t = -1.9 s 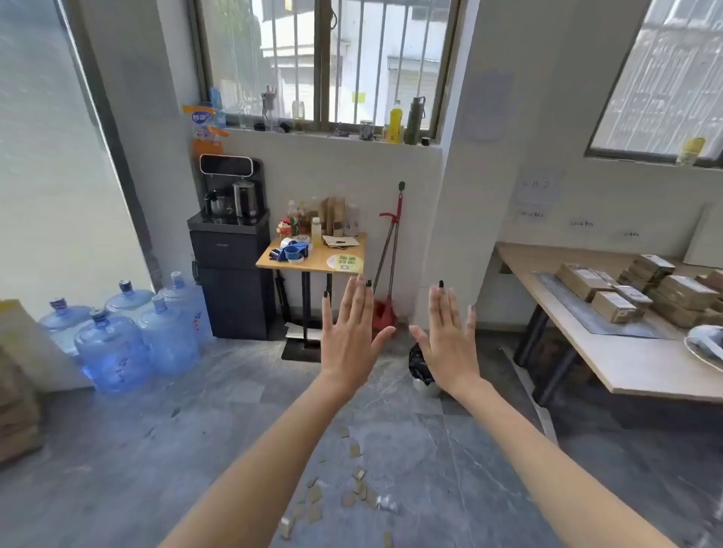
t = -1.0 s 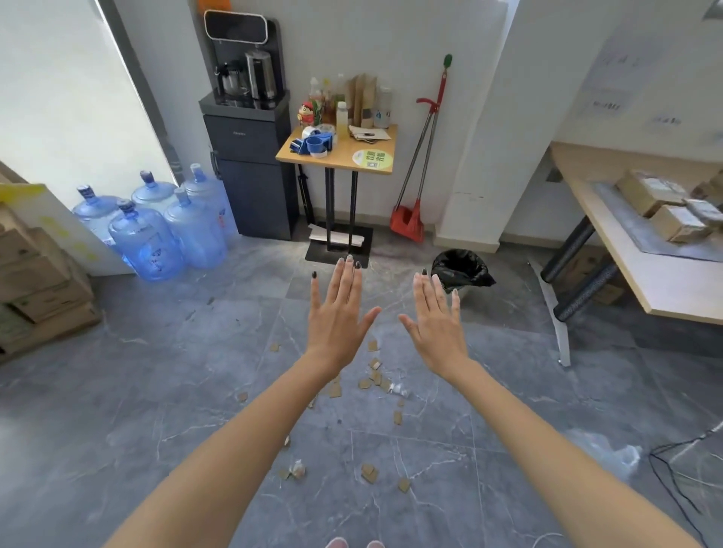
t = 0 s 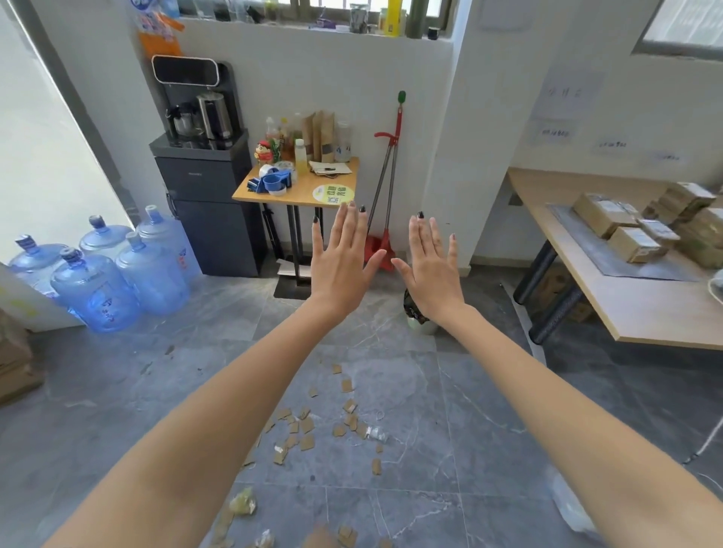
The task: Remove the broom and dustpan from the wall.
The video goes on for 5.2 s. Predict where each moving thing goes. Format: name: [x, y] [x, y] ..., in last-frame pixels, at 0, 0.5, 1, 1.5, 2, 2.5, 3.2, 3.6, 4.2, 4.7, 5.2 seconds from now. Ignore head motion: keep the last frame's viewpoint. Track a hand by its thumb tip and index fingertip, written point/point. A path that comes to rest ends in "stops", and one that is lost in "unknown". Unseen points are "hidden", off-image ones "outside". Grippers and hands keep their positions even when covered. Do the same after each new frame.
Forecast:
left hand: [382, 250]/[359, 211] [399, 203]/[377, 171] [390, 142]/[373, 112] [397, 131]/[384, 106] [408, 118]/[396, 97] [413, 101]/[405, 85] [395, 95]/[390, 80] [391, 104]/[386, 93] [395, 105]/[389, 95] [393, 111]/[387, 106] [385, 139]/[384, 136]
right hand: [394, 257]/[416, 220] [409, 212]/[429, 181] [399, 147]/[419, 120] [401, 134]/[419, 110] [409, 121]/[423, 103] [422, 104]/[430, 94] [400, 98]/[408, 90] [395, 110]/[403, 100] [400, 109]/[406, 101] [401, 109]/[404, 110] [394, 125]/[398, 130]

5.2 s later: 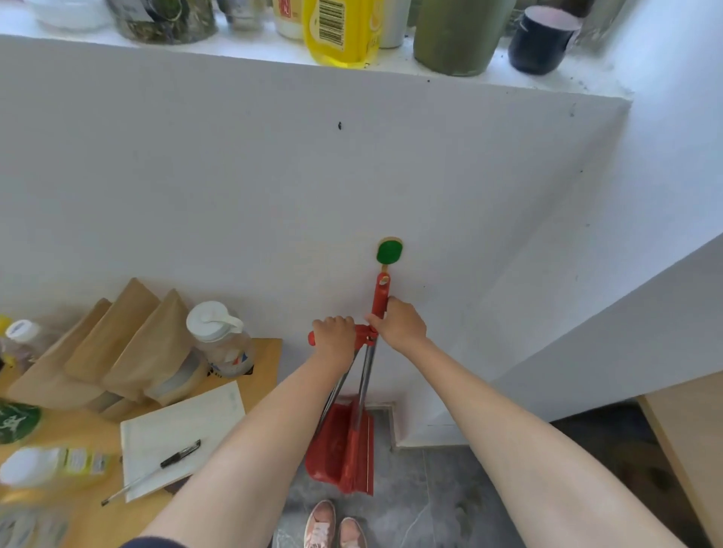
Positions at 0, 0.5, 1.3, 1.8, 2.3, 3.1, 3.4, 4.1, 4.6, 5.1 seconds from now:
red broom with metal handle: [364, 384] [366, 386] [375, 480] outside outside outside outside hidden hidden hidden
red long-handled dustpan: [327, 443] [327, 445] outside outside outside outside outside hidden hidden hidden
left hand: [341, 348]/[339, 323] [335, 346]/[342, 326] [353, 414]/[347, 398] outside outside outside outside unknown
right hand: [365, 313]/[379, 314] [377, 312]/[382, 321] [383, 392]/[404, 404] outside outside outside outside unknown

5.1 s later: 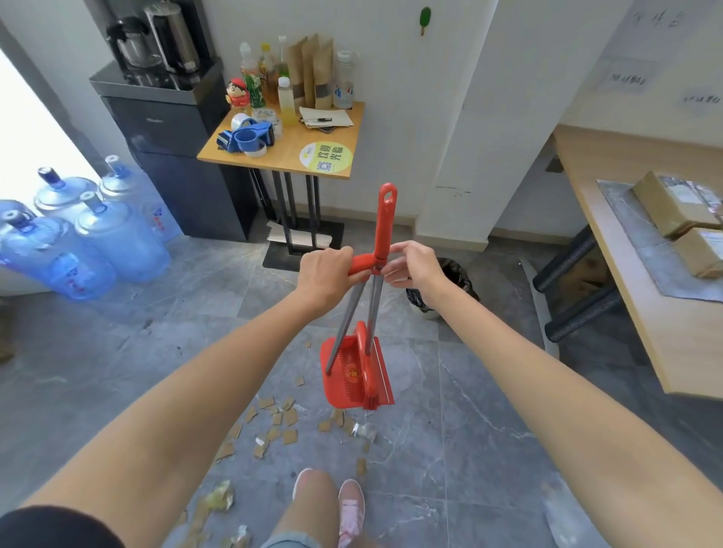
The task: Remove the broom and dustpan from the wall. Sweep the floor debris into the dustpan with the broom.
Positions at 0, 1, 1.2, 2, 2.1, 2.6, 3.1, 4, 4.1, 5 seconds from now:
red broom with metal handle: [374, 310] [289, 542] outside outside outside outside [382, 497] outside outside [319, 378]
red long-handled dustpan: [341, 369] outside outside outside outside outside outside [269, 536] outside [223, 427]
left hand: [371, 268]/[343, 264] [306, 494]/[269, 478] [295, 540]/[249, 538] [296, 543]/[262, 526] outside/[263, 533] [263, 527]/[227, 527] [256, 505]/[242, 540] [255, 507]/[242, 541] [246, 514]/[235, 547] [212, 392]/[203, 414]
right hand: [408, 253]/[387, 252] [298, 452]/[303, 494] [295, 511]/[297, 521] outside outside outside [404, 525]/[400, 524] outside outside [337, 408]/[332, 409]

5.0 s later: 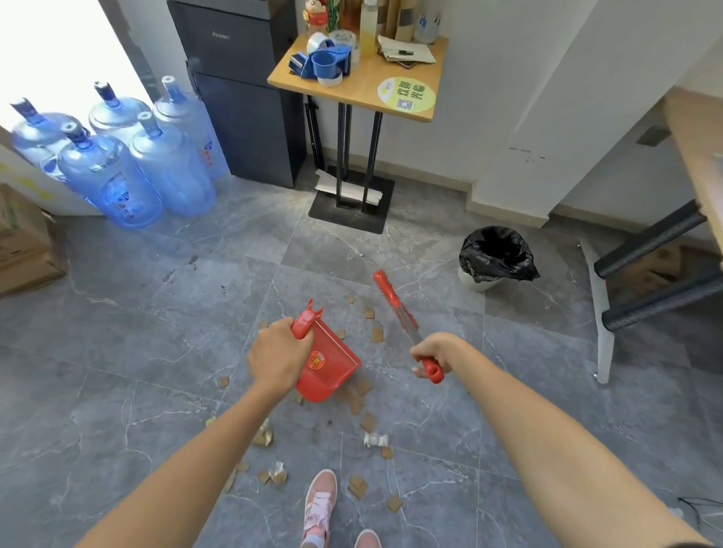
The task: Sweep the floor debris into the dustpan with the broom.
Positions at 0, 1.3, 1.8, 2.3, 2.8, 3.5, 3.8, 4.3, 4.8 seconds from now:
red broom with metal handle: [408, 324] [407, 487] [469, 539] [380, 545] [330, 537] outside outside outside outside
red long-handled dustpan: [320, 358] [309, 476] outside [251, 525] [197, 530] outside outside [147, 542] [96, 539]
brown cardboard scraps: [357, 393] [345, 439] [349, 428] [349, 428] [303, 439] [272, 524] [272, 524] [255, 462] [262, 416]
crumpled white wrapper: [376, 440] [376, 440] [376, 440] [376, 440] [305, 492] outside outside [270, 478] [265, 444]
left hand: [310, 320]/[298, 342] [293, 436]/[276, 466] [289, 506]/[264, 542] [241, 506]/[208, 543] [190, 514]/[151, 547] [206, 532]/outside [205, 539]/outside [147, 515]/[107, 547] [106, 504]/[72, 526]
right hand: [425, 358]/[422, 358] outside outside outside outside outside outside outside outside

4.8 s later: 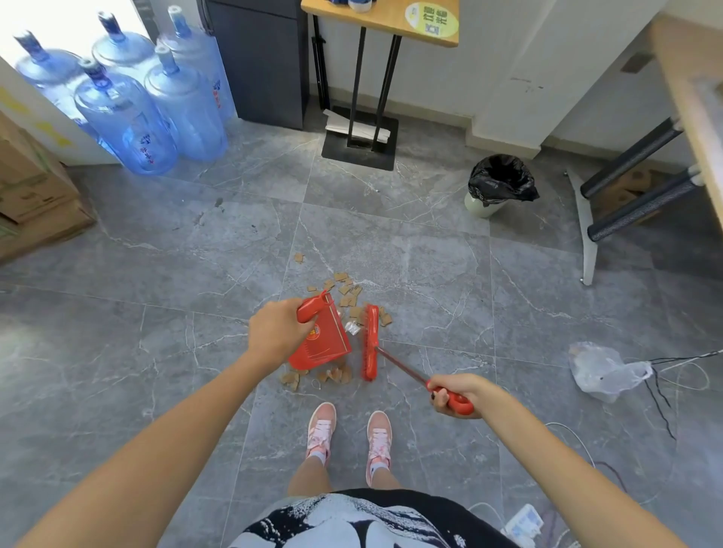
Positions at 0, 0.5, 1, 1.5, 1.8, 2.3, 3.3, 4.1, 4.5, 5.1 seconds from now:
red broom with metal handle: [398, 364] [398, 367] [410, 358] [389, 280] [369, 252] [384, 318] [313, 238] [335, 294] [369, 333] [303, 322]
red long-handled dustpan: [317, 332] [336, 332] [352, 331] [338, 315] [321, 290] [310, 303] [258, 267] [231, 282] [262, 323] [191, 348]
brown cardboard scraps: [349, 302] [349, 302] [349, 302] [349, 302] [349, 302] [352, 311] [304, 300] [303, 316] [329, 335] [300, 353]
crumpled yellowish paper: hidden hidden hidden hidden hidden hidden hidden [298, 324] [307, 353] [307, 353]
left hand: [315, 314]/[303, 324] [335, 316]/[323, 323] [357, 329]/[342, 337] [338, 287]/[327, 302] [316, 262]/[304, 281] [294, 288]/[285, 308] [242, 258]/[234, 280] [220, 274]/[209, 300] [240, 318]/[229, 343] [166, 347]/[160, 370]
right hand: [432, 393]/[437, 389] [430, 397]/[434, 392] [452, 390]/[456, 383] [410, 307]/[414, 304] [389, 284]/[387, 283] [425, 359]/[421, 359] [337, 264]/[338, 265] [389, 329]/[383, 325] [422, 372]/[417, 373] [349, 364]/[342, 364]

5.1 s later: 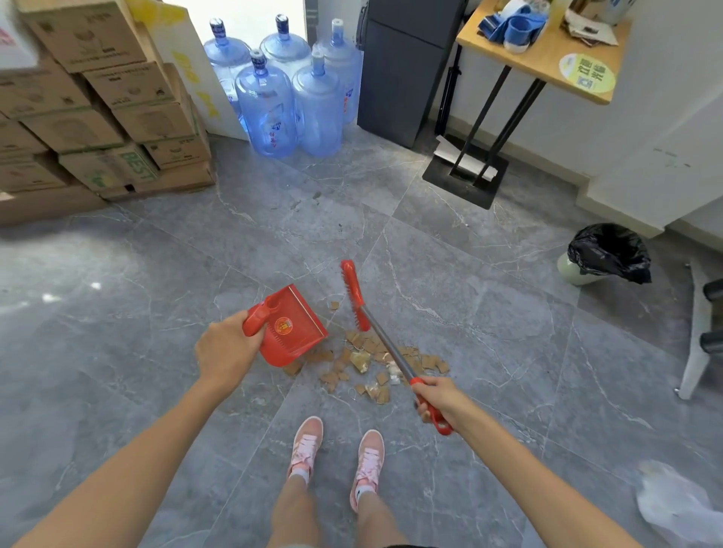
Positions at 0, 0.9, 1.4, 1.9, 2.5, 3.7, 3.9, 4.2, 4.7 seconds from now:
red broom with metal handle: [382, 336] [356, 342] [404, 370] [371, 364] [284, 367] [439, 374] [456, 366] [480, 359] [508, 367]
red long-handled dustpan: [285, 325] [242, 316] [278, 335] [247, 337] [185, 346] [334, 364] [351, 369] [366, 361] [366, 337]
brown cardboard scraps: [371, 364] [350, 350] [383, 365] [371, 365] [371, 365] [412, 374] stops
left hand: [265, 317]/[254, 336] [215, 315]/[202, 332] [229, 313]/[224, 326] [212, 310]/[198, 322] [170, 319]/[147, 335] [315, 360]/[292, 365] [331, 362]/[310, 366] [349, 357]/[327, 361] [348, 329]/[331, 326]
right hand: [415, 394]/[409, 391] [387, 364]/[387, 368] [444, 402]/[441, 406] [407, 394]/[411, 399] [318, 392]/[320, 397] [476, 402]/[482, 408] [497, 393]/[505, 401] [524, 388]/[529, 394] [541, 403]/[549, 407]

